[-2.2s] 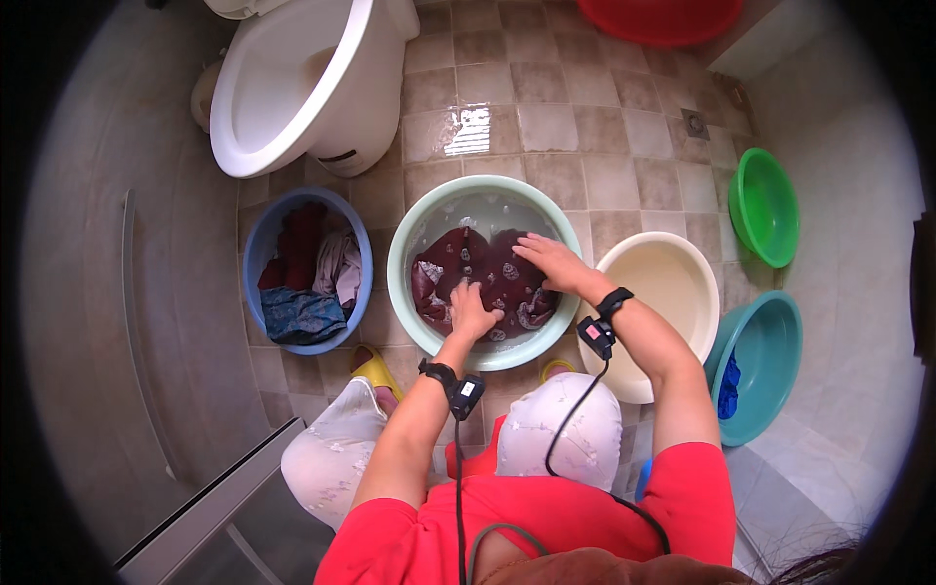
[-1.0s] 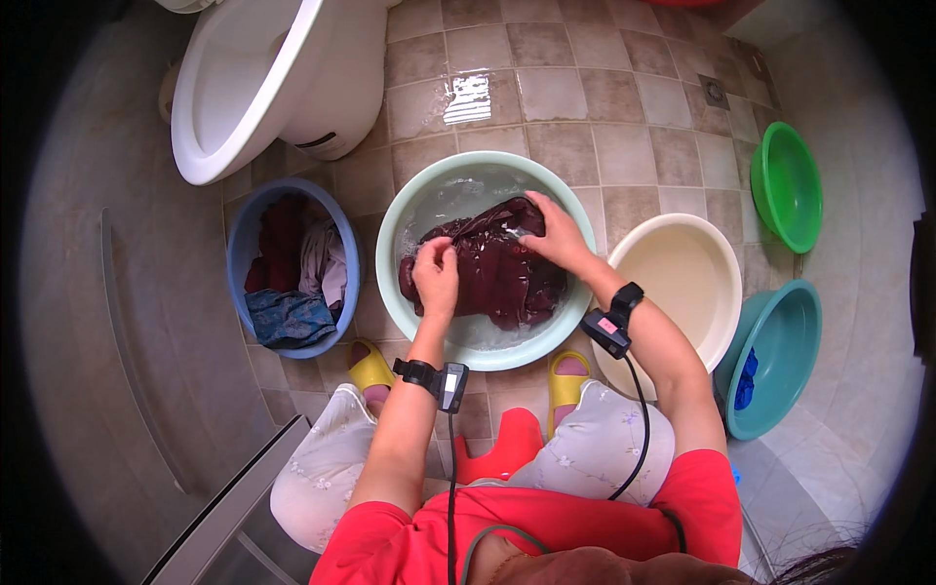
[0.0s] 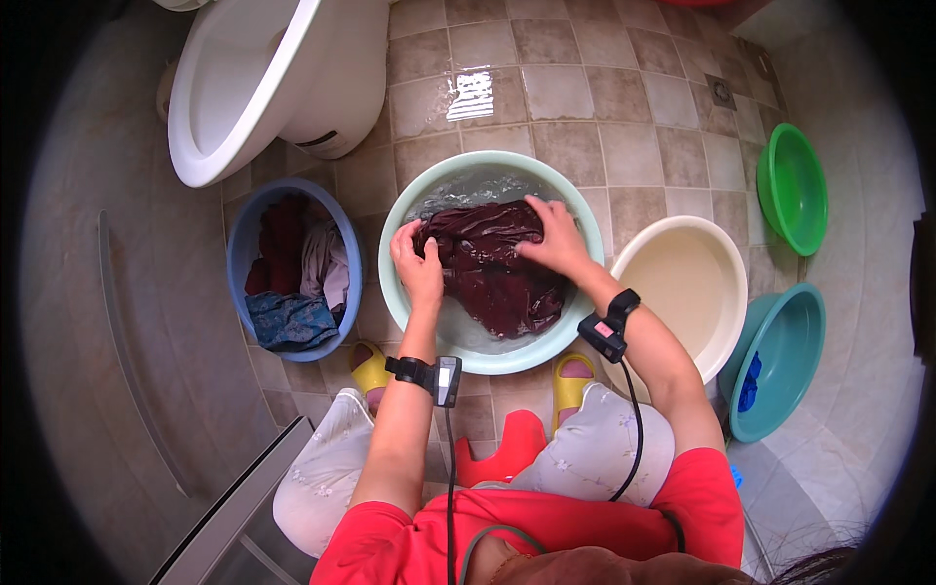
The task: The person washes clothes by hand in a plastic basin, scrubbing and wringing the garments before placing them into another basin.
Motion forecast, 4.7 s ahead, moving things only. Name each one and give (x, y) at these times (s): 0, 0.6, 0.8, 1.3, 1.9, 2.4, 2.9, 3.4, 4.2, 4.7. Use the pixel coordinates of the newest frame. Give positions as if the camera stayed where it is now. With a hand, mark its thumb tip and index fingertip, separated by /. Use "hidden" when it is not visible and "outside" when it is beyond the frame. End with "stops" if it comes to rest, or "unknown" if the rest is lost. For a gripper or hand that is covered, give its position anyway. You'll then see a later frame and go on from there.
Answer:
dark maroon garment: (490, 265) (486, 252) (471, 254) (472, 248) (490, 265) (496, 271) (476, 251) (489, 263) (491, 256) (486, 254)
left hand: (427, 240)/(417, 223) (460, 235)/(495, 230) (475, 255)/(487, 258) (450, 248)/(467, 269) (456, 238)/(475, 228) (464, 246)/(473, 242) (465, 244)/(481, 235) (472, 237)/(493, 235) (461, 252)/(476, 251) (451, 253)/(477, 250)
right hand: (521, 249)/(531, 197) (497, 291)/(489, 271) (469, 304)/(478, 292) (452, 297)/(465, 284) (502, 227)/(513, 227) (517, 249)/(519, 224) (470, 283)/(478, 272) (488, 233)/(500, 234) (516, 259)/(520, 233) (458, 310)/(468, 298)

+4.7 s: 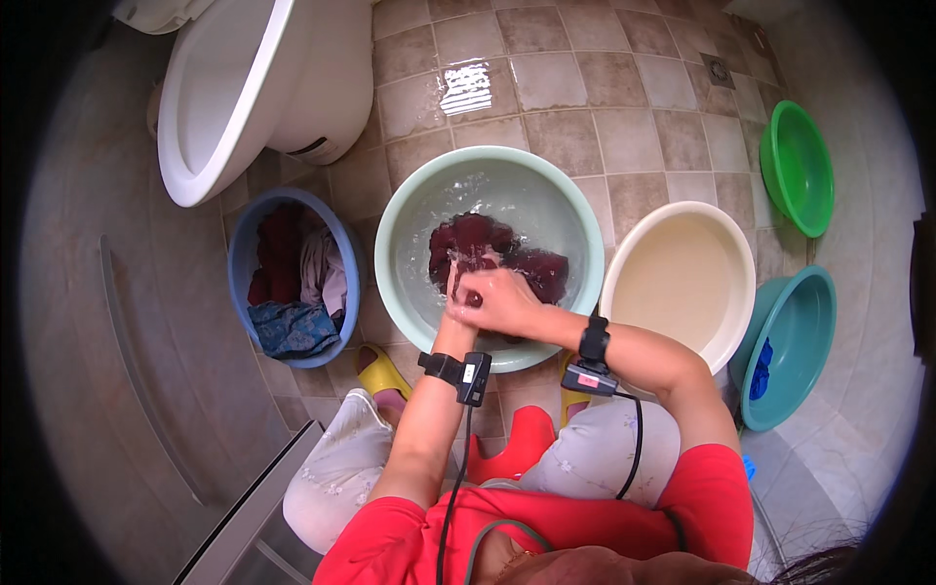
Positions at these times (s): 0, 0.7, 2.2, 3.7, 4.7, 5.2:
dark maroon garment: (484, 252) (489, 269) (496, 264) (497, 245) (525, 259) (505, 249)
left hand: (449, 251)/(475, 248) (447, 240)/(464, 228) (467, 236)/(473, 230) (474, 238)/(468, 219) (507, 247)/(500, 218) (449, 242)/(471, 231)
right hand: (457, 310)/(468, 297) (503, 252)/(517, 251) (492, 227)/(506, 229) (520, 215)/(528, 200) (544, 301)/(520, 281) (545, 225)/(545, 193)

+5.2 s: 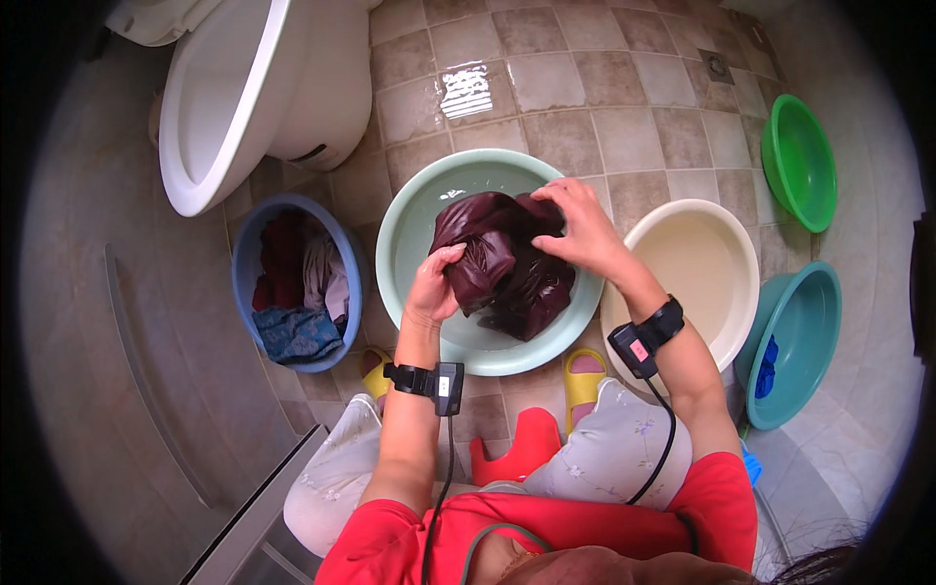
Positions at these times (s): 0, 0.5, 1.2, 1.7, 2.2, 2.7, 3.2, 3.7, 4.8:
left hand: (449, 247)/(471, 235) (445, 262)/(439, 234) (438, 231)/(448, 218) (462, 228)/(478, 216) (496, 251)/(507, 236) (446, 251)/(414, 247) (486, 241)/(495, 228) (462, 229)/(475, 208) (448, 224)/(457, 221)
right hand: (544, 228)/(543, 196) (563, 200)/(555, 196) (566, 181)/(560, 176) (505, 252)/(501, 247) (517, 247)/(502, 231) (572, 189)/(567, 194) (529, 203)/(523, 174) (516, 239)/(518, 224) (506, 244)/(503, 231)

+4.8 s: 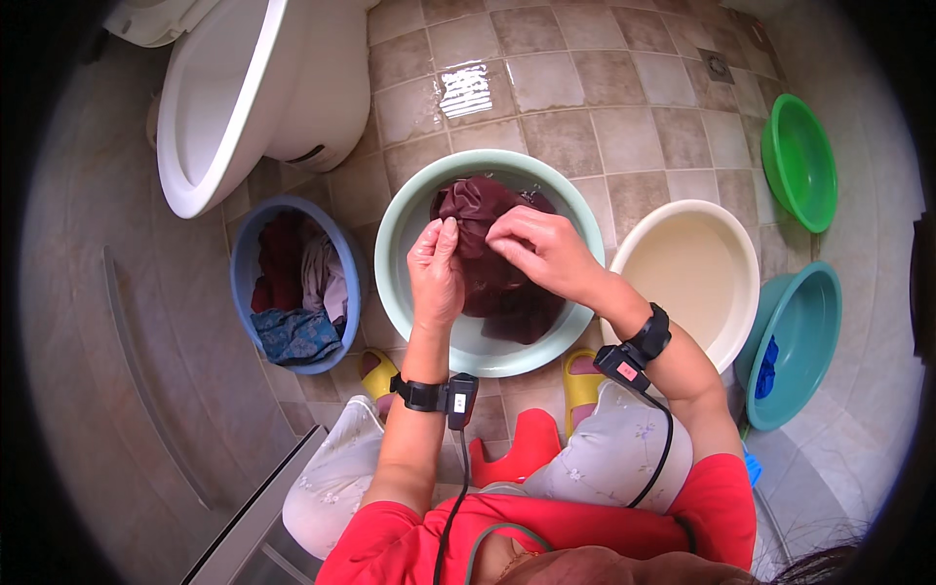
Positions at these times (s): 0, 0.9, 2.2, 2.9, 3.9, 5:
dark maroon garment: (487, 252) (493, 234) (492, 232) (494, 224) (502, 227) (490, 237)
left hand: (444, 226)/(453, 224) (458, 252)/(466, 234) (422, 231)/(428, 223) (513, 270)/(486, 226) (505, 275)/(499, 268) (446, 227)/(453, 224)
right hand: (502, 246)/(499, 233) (530, 215)/(525, 189) (554, 190)/(555, 184) (511, 222)/(500, 215) (530, 232)/(528, 230) (503, 268)/(503, 255)

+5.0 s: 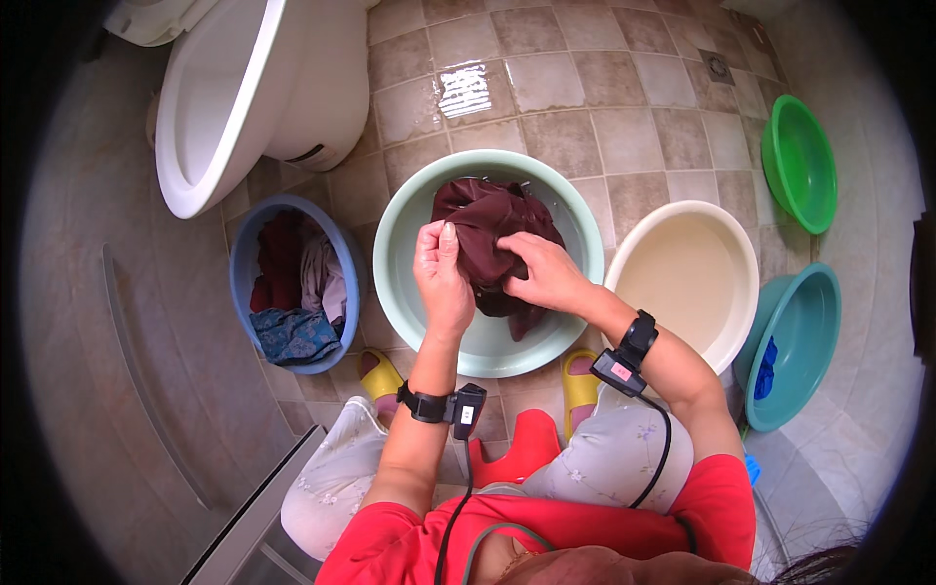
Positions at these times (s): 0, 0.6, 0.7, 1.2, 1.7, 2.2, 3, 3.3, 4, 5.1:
dark maroon garment: (490, 238) (497, 236) (497, 232) (500, 239) (493, 224) (484, 231) (486, 238) (490, 237) (506, 237) (469, 243)
left hand: (445, 228)/(453, 225) (452, 235)/(456, 236) (430, 234)/(438, 224) (444, 228)/(452, 220) (500, 250)/(503, 240) (486, 253)/(482, 226) (478, 241)/(478, 229) (430, 225)/(446, 207) (474, 241)/(456, 214) (517, 315)/(501, 286)
right hand: (502, 270)/(503, 257) (555, 202)/(532, 206) (574, 186)/(545, 185) (543, 211)/(541, 194) (514, 268)/(501, 255) (522, 268)/(524, 258) (505, 229)/(512, 197) (526, 238)/(530, 214) (551, 180)/(540, 187) (542, 281)/(541, 275)

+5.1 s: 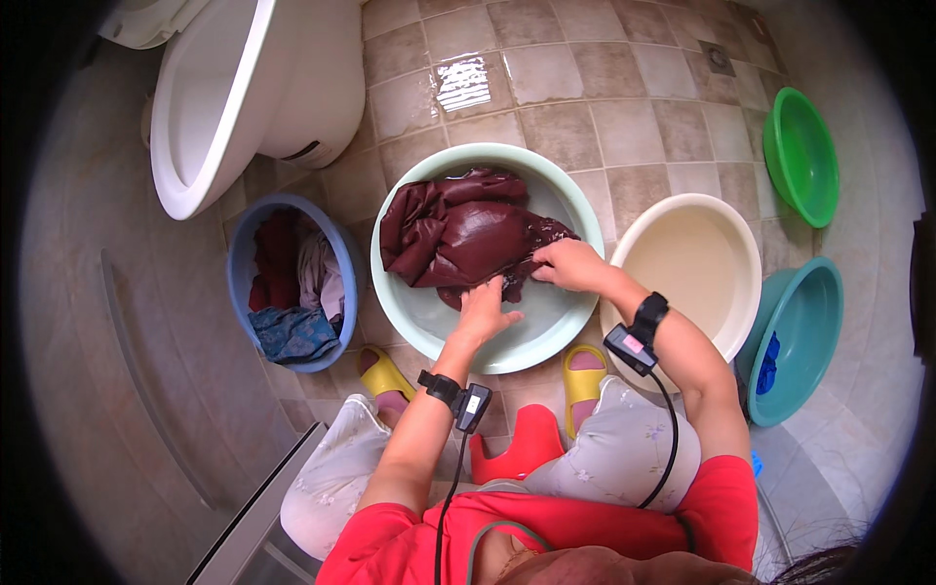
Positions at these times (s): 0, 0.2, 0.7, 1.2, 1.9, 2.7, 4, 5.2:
left hand: (518, 310)/(501, 281) (505, 283)/(496, 267) (430, 233)/(424, 224) (411, 238)/(416, 216) (365, 260)/(369, 243) (374, 257)/(386, 250) (361, 256)/(359, 246) (474, 259)/(456, 236)
right hand: (542, 275)/(542, 269) (518, 246)/(510, 241) (533, 258)/(546, 235) (526, 251)/(543, 242) (553, 233)/(558, 232) (602, 211)/(585, 199) (600, 196)/(596, 186) (534, 267)/(509, 229)

